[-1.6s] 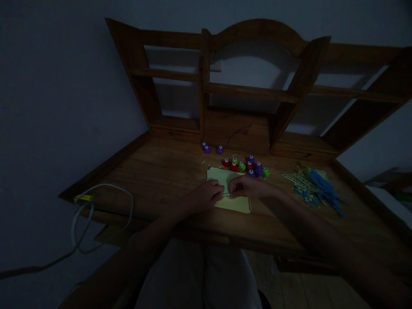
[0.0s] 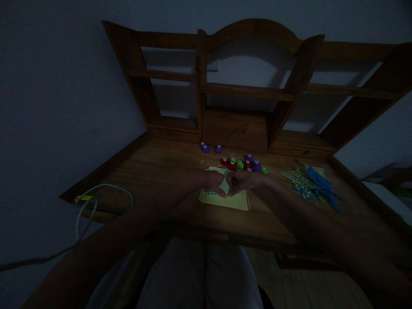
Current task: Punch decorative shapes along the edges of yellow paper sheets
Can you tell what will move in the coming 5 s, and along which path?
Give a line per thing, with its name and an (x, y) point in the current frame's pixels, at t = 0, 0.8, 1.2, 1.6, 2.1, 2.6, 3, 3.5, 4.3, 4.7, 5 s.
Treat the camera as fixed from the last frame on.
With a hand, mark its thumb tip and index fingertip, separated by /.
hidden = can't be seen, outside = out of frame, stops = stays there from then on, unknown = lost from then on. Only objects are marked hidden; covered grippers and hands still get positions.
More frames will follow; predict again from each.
left hand: (225, 197)/(220, 189) (205, 198)/(214, 189) (205, 189)/(211, 182) (216, 213)/(225, 200) (214, 212)/(222, 199) (212, 221)/(221, 203) (226, 218)/(233, 202) (216, 216)/(223, 202) (213, 221)/(223, 203) (225, 218)/(231, 201) (209, 220)/(219, 202)
right hand: (231, 197)/(232, 188) (243, 198)/(240, 188) (245, 183)/(241, 180) (242, 211)/(228, 199) (244, 212)/(229, 195) (249, 208)/(240, 192) (244, 214)/(231, 199) (244, 213)/(234, 199) (251, 212)/(242, 199) stops

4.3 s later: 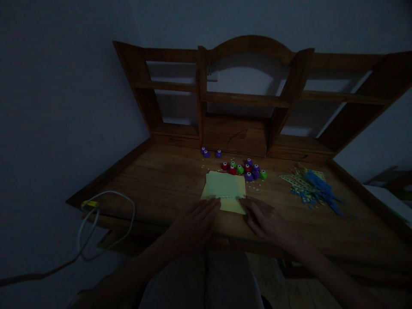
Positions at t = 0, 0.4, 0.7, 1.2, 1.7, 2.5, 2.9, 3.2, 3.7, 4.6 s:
punched yellow-green paper strip: (223, 197) (224, 197) (223, 197) (223, 197) (221, 197) (214, 196) (215, 196) (215, 196) (215, 195) (213, 197)
left hand: (213, 225)/(223, 207) (225, 222)/(231, 204) (210, 224)/(219, 206) (201, 226)/(210, 210) (208, 188)/(210, 178) (207, 197)/(212, 181) (208, 198)/(213, 182) stops
right hand: (251, 216)/(242, 203) (250, 216)/(242, 202) (250, 217)/(242, 203) (254, 213)/(248, 204) (217, 200)/(214, 191) (206, 202)/(208, 199) (206, 202)/(208, 201) (207, 203)/(208, 201) (207, 202)/(208, 200) (213, 202)/(211, 195)

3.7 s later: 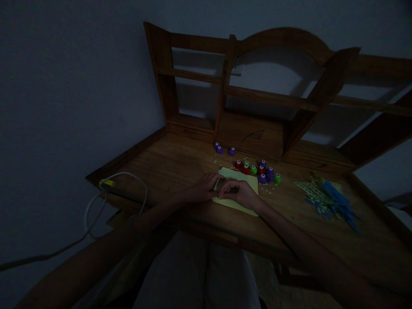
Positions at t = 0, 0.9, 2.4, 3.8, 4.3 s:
punched yellow-green paper strip: (230, 192) (227, 194) (232, 194) (228, 198) (237, 199)
right hand: (221, 198)/(221, 196) (227, 199)/(225, 192) (232, 202)/(228, 195) (234, 200)/(232, 195) (240, 203)/(235, 193)

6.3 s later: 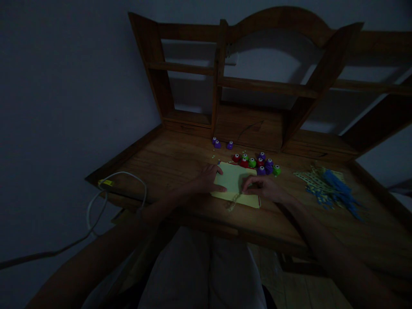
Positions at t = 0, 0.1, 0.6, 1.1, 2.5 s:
punched yellow-green paper strip: (236, 199) (238, 201) (235, 195) (246, 205) (269, 214)
right hand: (246, 194)/(245, 192) (248, 195)/(246, 193) (250, 194)/(246, 190) (251, 193)/(248, 192) (264, 198)/(262, 199)

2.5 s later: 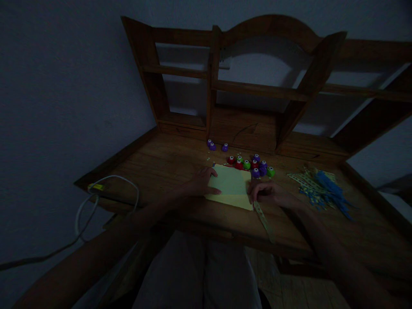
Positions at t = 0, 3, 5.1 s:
light yellow-green paper sheet: (229, 181) (252, 160) (251, 159)
punched yellow-green paper strip: (261, 216) (299, 176) (299, 176)
purple craft punch: (212, 147) (212, 147) (227, 153)
left hand: (221, 193)/(218, 177) (238, 152)/(237, 168) (230, 148)/(231, 146)
right hand: (257, 200)/(256, 201) (264, 162)/(259, 163) (261, 161)/(256, 165)

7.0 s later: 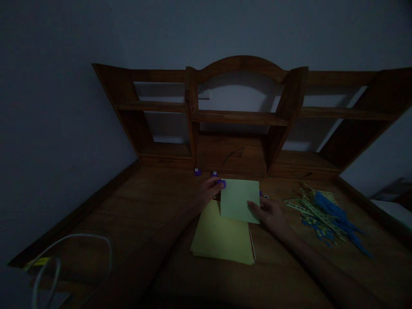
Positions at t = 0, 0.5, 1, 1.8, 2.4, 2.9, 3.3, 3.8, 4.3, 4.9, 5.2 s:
light yellow-green paper sheet: (240, 200) (241, 202) (241, 203) (240, 207) (241, 209) (244, 209) (245, 208) (251, 201) (257, 196) (260, 193) (260, 193)
purple craft punch: (221, 184) (222, 185) (222, 184) (221, 184) (221, 186) (217, 183) (211, 180) (208, 180) (210, 182) (225, 220) (225, 220)
left hand: (224, 185)/(225, 182) (226, 188)/(225, 182) (226, 188)/(224, 182) (225, 187)/(225, 184) (228, 188)/(227, 187) (216, 179)/(218, 179) (207, 175)/(212, 177) (204, 172)/(210, 179) (210, 174)/(215, 186) (224, 186)/(222, 184) (236, 203)/(234, 192)
right hand: (250, 203)/(246, 205) (250, 201)/(247, 203) (249, 201)/(248, 206) (249, 205)/(246, 209) (247, 207)/(244, 211) (252, 200)/(250, 207) (253, 198)/(251, 205) (257, 194)/(253, 195) (262, 192)/(255, 192) (265, 190)/(259, 189) (265, 190)/(259, 190)

